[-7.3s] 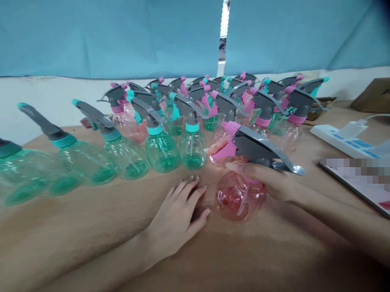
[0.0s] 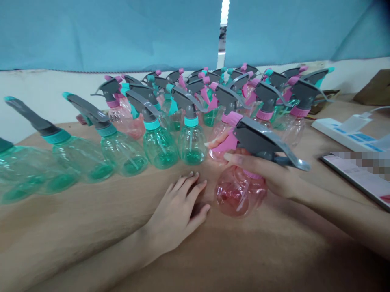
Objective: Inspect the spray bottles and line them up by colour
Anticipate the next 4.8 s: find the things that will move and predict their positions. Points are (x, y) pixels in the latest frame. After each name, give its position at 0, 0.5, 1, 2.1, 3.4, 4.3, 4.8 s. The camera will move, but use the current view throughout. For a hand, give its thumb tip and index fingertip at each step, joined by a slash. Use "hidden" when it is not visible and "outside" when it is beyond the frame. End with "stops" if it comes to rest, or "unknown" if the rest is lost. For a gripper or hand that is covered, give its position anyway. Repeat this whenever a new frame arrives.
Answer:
pink spray bottle with grey trigger head: (243, 176) (242, 176) (242, 176) (243, 179) (340, 123) (321, 119) (319, 122)
left hand: (206, 206)/(206, 184) (206, 205)/(206, 185) (207, 205)/(206, 185) (206, 205)/(205, 185) (250, 194)/(255, 178) stops
right hand: (224, 157)/(232, 162) (223, 157)/(229, 159) (224, 159)/(224, 158) (230, 180)/(229, 169) (345, 109)/(338, 113) (316, 107)/(322, 112) (366, 105)/(356, 103)

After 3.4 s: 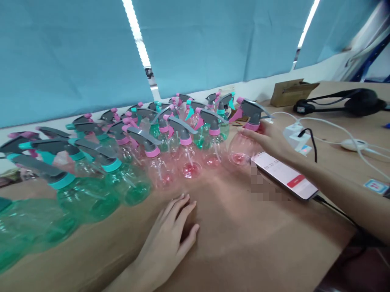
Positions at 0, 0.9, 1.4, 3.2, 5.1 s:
pink spray bottle with grey trigger head: (246, 140) (238, 136) (238, 140) stops
green spray bottle with grey trigger head: hidden hidden hidden outside (142, 234)
left hand: (193, 225)/(197, 205) (195, 222)/(197, 201) (194, 224)/(196, 203) outside (156, 281)/(144, 234)
right hand: (242, 130)/(244, 131) (230, 129)/(238, 130) (250, 127)/(252, 121) outside (114, 222)/(87, 221)

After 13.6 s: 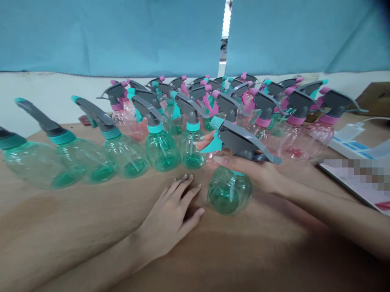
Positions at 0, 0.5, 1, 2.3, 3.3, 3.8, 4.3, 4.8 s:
green spray bottle with grey trigger head: (232, 178) (230, 179) hidden (239, 187) (245, 181) stops
left hand: (200, 209)/(200, 187) (200, 210)/(200, 188) (201, 211)/(200, 188) (206, 200)/(206, 185) (206, 201)/(208, 184) (205, 201)/(208, 185) (206, 201)/(208, 183) (211, 212)/(214, 184)

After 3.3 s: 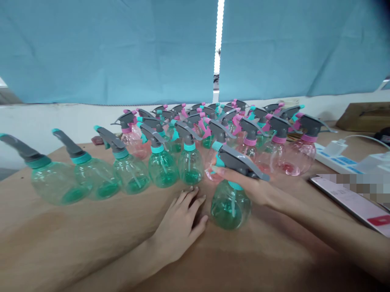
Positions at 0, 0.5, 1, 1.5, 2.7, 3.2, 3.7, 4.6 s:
green spray bottle with grey trigger head: (232, 195) (231, 194) (231, 195) (232, 196) (203, 223) (140, 260) outside (12, 198)
left hand: (204, 217)/(206, 199) (203, 217)/(206, 200) (204, 217)/(206, 199) (209, 228)/(210, 199) (209, 257)/(198, 203) (163, 290)/(150, 224) outside/(26, 253) (17, 195)/(8, 184)
right hand: (214, 170)/(219, 175) (214, 172)/(211, 168) (215, 172)/(208, 164) (215, 173)/(209, 164) (182, 195)/(178, 183) (105, 233)/(108, 213) outside outside/(6, 149)

